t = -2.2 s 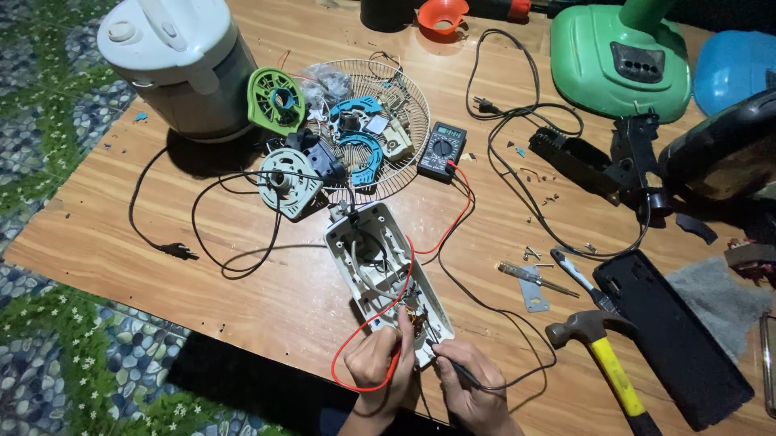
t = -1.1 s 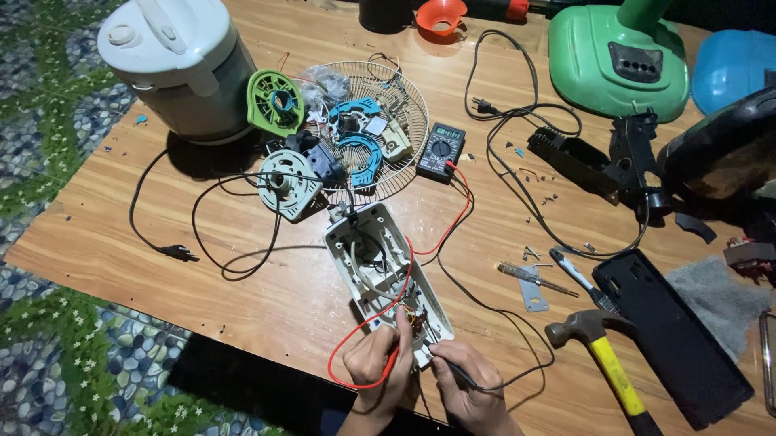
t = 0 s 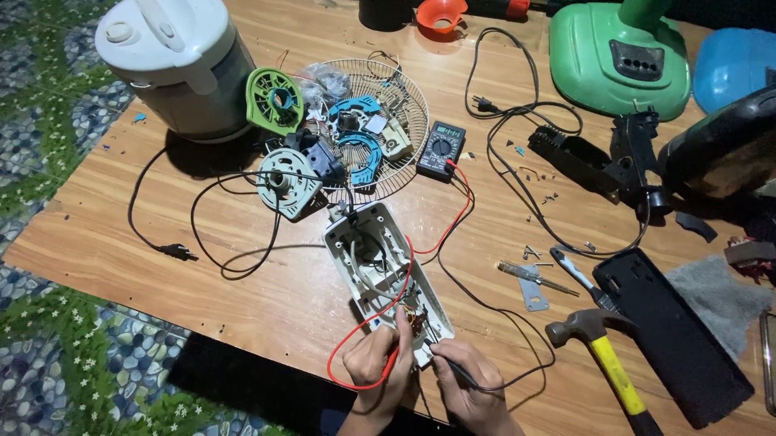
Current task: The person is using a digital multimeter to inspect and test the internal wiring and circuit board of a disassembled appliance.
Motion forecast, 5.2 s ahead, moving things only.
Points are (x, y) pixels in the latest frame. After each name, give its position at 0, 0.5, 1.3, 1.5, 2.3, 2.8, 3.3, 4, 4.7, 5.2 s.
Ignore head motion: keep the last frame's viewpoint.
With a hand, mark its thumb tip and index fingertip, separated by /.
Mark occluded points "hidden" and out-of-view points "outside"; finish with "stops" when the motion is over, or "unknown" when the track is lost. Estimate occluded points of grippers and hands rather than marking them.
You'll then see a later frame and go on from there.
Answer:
red multimeter probe: (393, 356) (392, 357) (394, 356) (393, 356) (391, 360) (389, 354) (375, 358) (373, 367) (379, 362) (367, 363)
black multimeter probe: (461, 372) (461, 372) (462, 371) (462, 371) (459, 374) (455, 369) (458, 367) (461, 358) stops
left hand: (401, 310)/(391, 353) (401, 309)/(392, 352) (401, 309)/(391, 353) (401, 308)/(392, 351) (400, 308)/(393, 351) (398, 307)/(390, 347) (390, 313)/(382, 350) (388, 321)/(378, 361) (394, 319)/(384, 355) (394, 329)/(391, 337)

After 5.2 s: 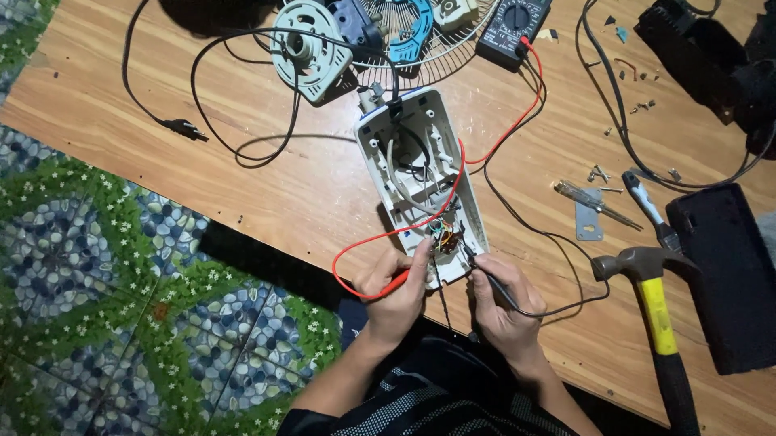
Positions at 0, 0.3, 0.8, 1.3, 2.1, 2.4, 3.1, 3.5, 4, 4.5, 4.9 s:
left hand: (431, 251)/(426, 259) (425, 252)/(433, 240) (420, 250)/(426, 237) (416, 247)/(426, 235) (415, 245)/(422, 234) (416, 246)/(424, 234) (419, 243)/(423, 233) (416, 247)/(422, 235) (425, 245)/(437, 236) stops

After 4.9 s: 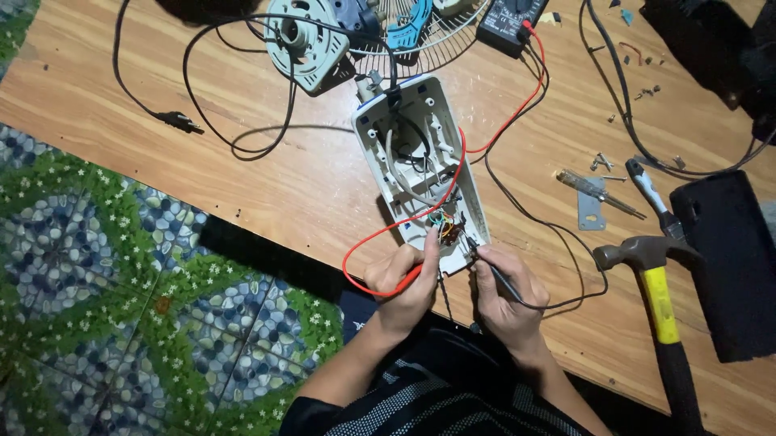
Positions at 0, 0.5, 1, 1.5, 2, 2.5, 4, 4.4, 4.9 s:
left hand: (423, 240)/(435, 228) (426, 239)/(433, 227) (429, 256)/(436, 231) (432, 245)/(433, 235) (436, 242)/(426, 263) (443, 244)/(437, 250) (439, 240)/(419, 276) stops

